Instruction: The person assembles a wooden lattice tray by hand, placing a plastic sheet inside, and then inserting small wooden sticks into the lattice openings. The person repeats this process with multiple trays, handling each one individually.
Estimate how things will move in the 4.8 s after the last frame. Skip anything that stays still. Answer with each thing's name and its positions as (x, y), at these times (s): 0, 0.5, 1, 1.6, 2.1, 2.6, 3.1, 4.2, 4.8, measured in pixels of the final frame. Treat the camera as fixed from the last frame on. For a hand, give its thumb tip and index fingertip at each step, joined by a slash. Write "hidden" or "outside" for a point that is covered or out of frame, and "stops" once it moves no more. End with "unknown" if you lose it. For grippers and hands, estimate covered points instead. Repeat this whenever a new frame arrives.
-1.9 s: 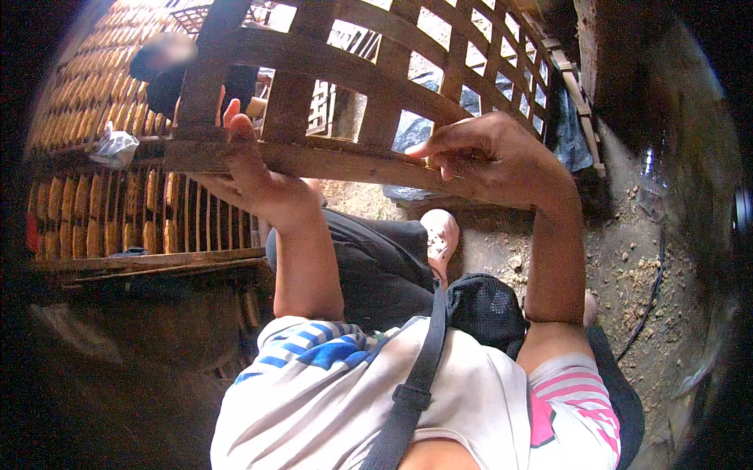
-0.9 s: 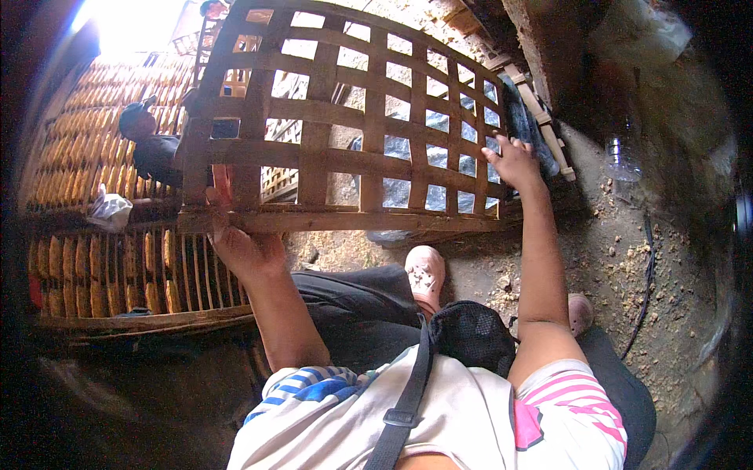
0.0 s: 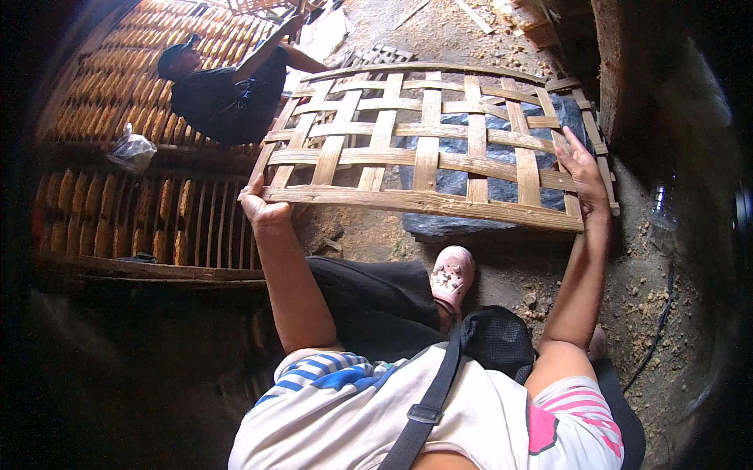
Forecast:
woven bamboo lattice tray: (426, 135) (458, 146) (491, 163) (505, 157) (510, 161) stops
left hand: (254, 175)/(266, 163) (345, 219)/(346, 217) (409, 235)/(406, 227) (403, 230)/(398, 221) (389, 245)/(386, 233) (396, 190)/(400, 182) unknown
right hand: (556, 144)/(563, 129) (567, 129)/(573, 103) (577, 163)/(585, 131) (561, 163)/(577, 149) (663, 150)/(671, 140) unknown

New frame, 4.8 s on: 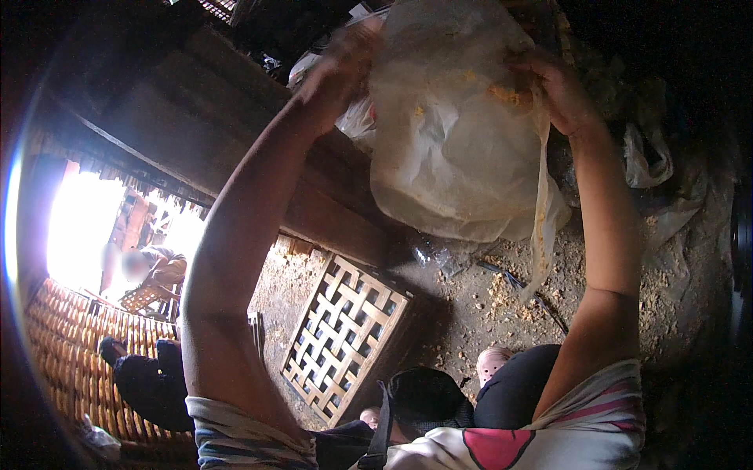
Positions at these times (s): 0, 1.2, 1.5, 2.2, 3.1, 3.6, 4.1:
translucent plastic sheet: (459, 123) (420, 153) (431, 146) (407, 128) (397, 121) (455, 214) (471, 239)
left hand: (382, 30)/(383, 29) (350, 10)/(358, 2) (393, 19)/(398, 17) outside (242, 42)/(220, 29) (431, 170)/(404, 118) (486, 196)/(483, 171)
right hand: (515, 60)/(496, 55) (492, 135)/(490, 86) (452, 92)/(456, 59) (508, 143)/(510, 106) (551, 153)/(549, 138) (551, 150)/(543, 141) (519, 171)/(508, 154)

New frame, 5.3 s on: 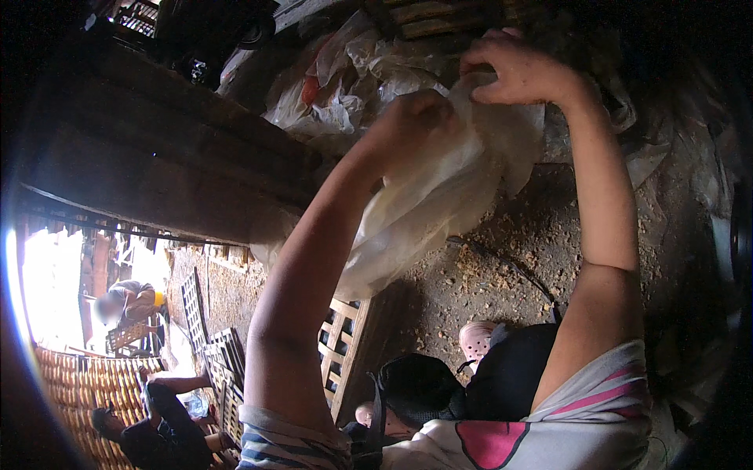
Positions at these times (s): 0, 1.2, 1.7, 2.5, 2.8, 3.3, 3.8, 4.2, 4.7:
translucent plastic sheet: (424, 194) (395, 194) (391, 166) (489, 129) (475, 148) (429, 133) (443, 146) (426, 144) (410, 92)
left hand: (449, 125)/(449, 120) (448, 51)/(449, 40) (418, 28)/(417, 24) (474, 37)/outside (463, 21)/(454, 16) (382, 29)/outside (410, 36)/(403, 12) (375, 31)/(382, 17) (303, 6)/outside
right hand: (480, 96)/(472, 68) (456, 82)/(447, 39) (448, 73)/(447, 30) (519, 11)/outside (483, 29)/outside (505, 49)/(497, 19) (426, 38)/(426, 5) (476, 113)/(473, 75) (572, 97)/(581, 73)

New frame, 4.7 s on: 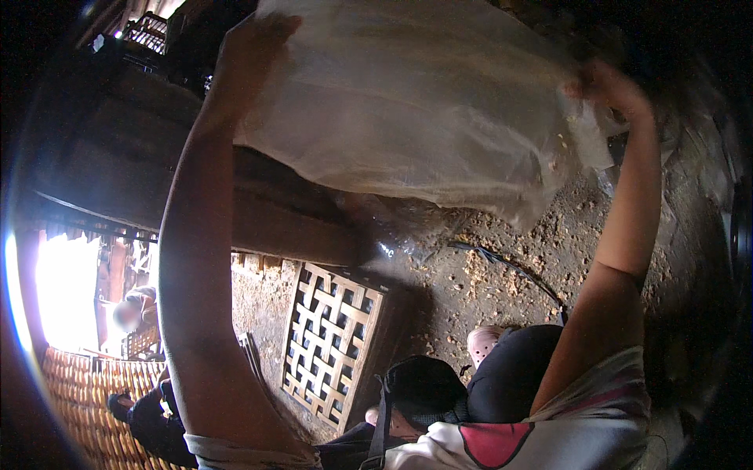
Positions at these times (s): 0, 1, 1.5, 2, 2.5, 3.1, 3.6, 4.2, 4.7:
translucent plastic sheet: (406, 106) (436, 137) (446, 111) (426, 131) (436, 134) (436, 126) (347, 185) (342, 343) (345, 344)
left hand: (298, 30)/(293, 20) (460, 77)/(438, 24) (407, 42)/(396, 37) (361, 30)/(355, 21) (341, 33)/(338, 27) (313, 24)/(308, 20) (246, 139)/(254, 133) (254, 378)/(253, 374) (286, 383)/(288, 378)
right hand: (569, 99)/(578, 74) (482, 61)/(449, 24) (496, 71)/outside (515, 119)/(518, 84) (501, 76)/(497, 28) (604, 59)/(603, 32) (280, 291)/(268, 231) (319, 438)/(314, 438) (319, 374)/(311, 367)

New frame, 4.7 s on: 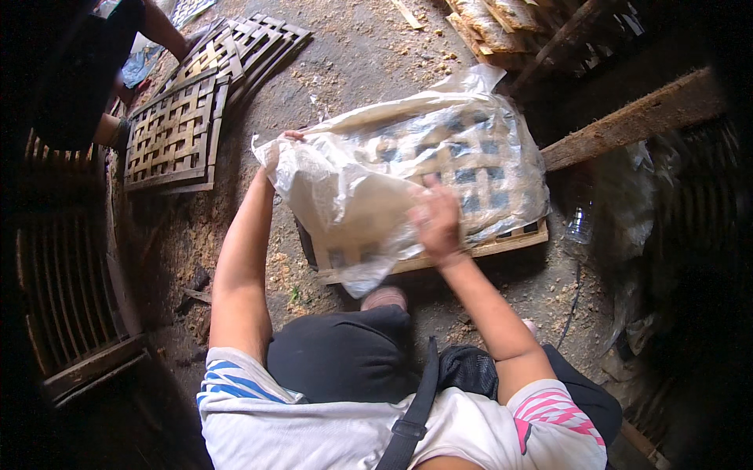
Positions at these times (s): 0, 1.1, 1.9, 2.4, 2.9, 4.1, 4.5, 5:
translucent plastic sheet: (406, 182) (413, 178) (409, 179) (427, 167) stops
woven bamboo lattice tray: (171, 132) (171, 132) (164, 138) (88, 159) (63, 282) (386, 86) (450, 79) (543, 161)
left hand: (296, 138)/(303, 134) (301, 145)/(273, 129) (220, 166)/(200, 157) (85, 189)/(78, 199) (71, 384)/(60, 369) (127, 406)/(97, 320) outside/(155, 364) unknown
right hand: (420, 212)/(421, 193) (552, 215)/(571, 206) (514, 198)/(529, 180) (515, 196)/(529, 178) (514, 187)/(526, 174) unknown

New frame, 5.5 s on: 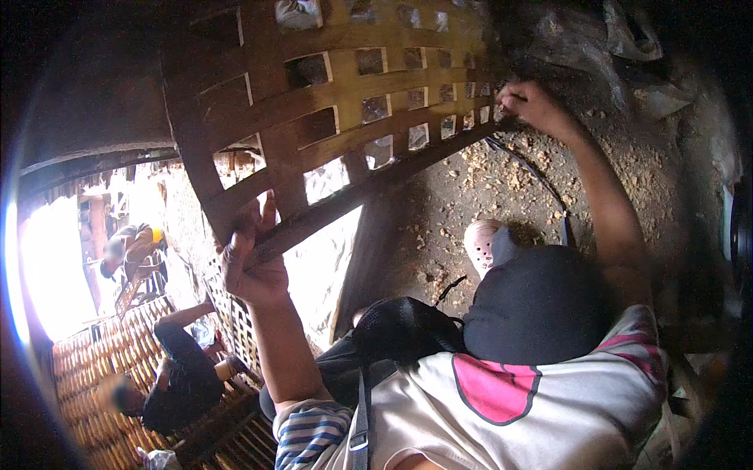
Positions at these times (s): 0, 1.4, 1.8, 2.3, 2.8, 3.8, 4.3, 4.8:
woven bamboo lattice tray: (341, 100) (323, 153) (322, 150) (327, 148) (328, 147) (327, 150) (327, 150) (320, 147)
left hand: (232, 242)/(238, 205) (259, 256)/(256, 241) (260, 264)/(263, 247) (261, 268)/(256, 248) (260, 274)/(257, 252) (262, 270)/(258, 253) (262, 273)/(253, 249) (262, 272)/(250, 247)
right hand: (499, 102)/(495, 101) (457, 137)/(460, 137) (447, 146)/(447, 148) (447, 141)/(464, 141) (446, 143)/(444, 143) (436, 160)/(437, 161) (438, 153)/(439, 153) (436, 143)/(441, 142)

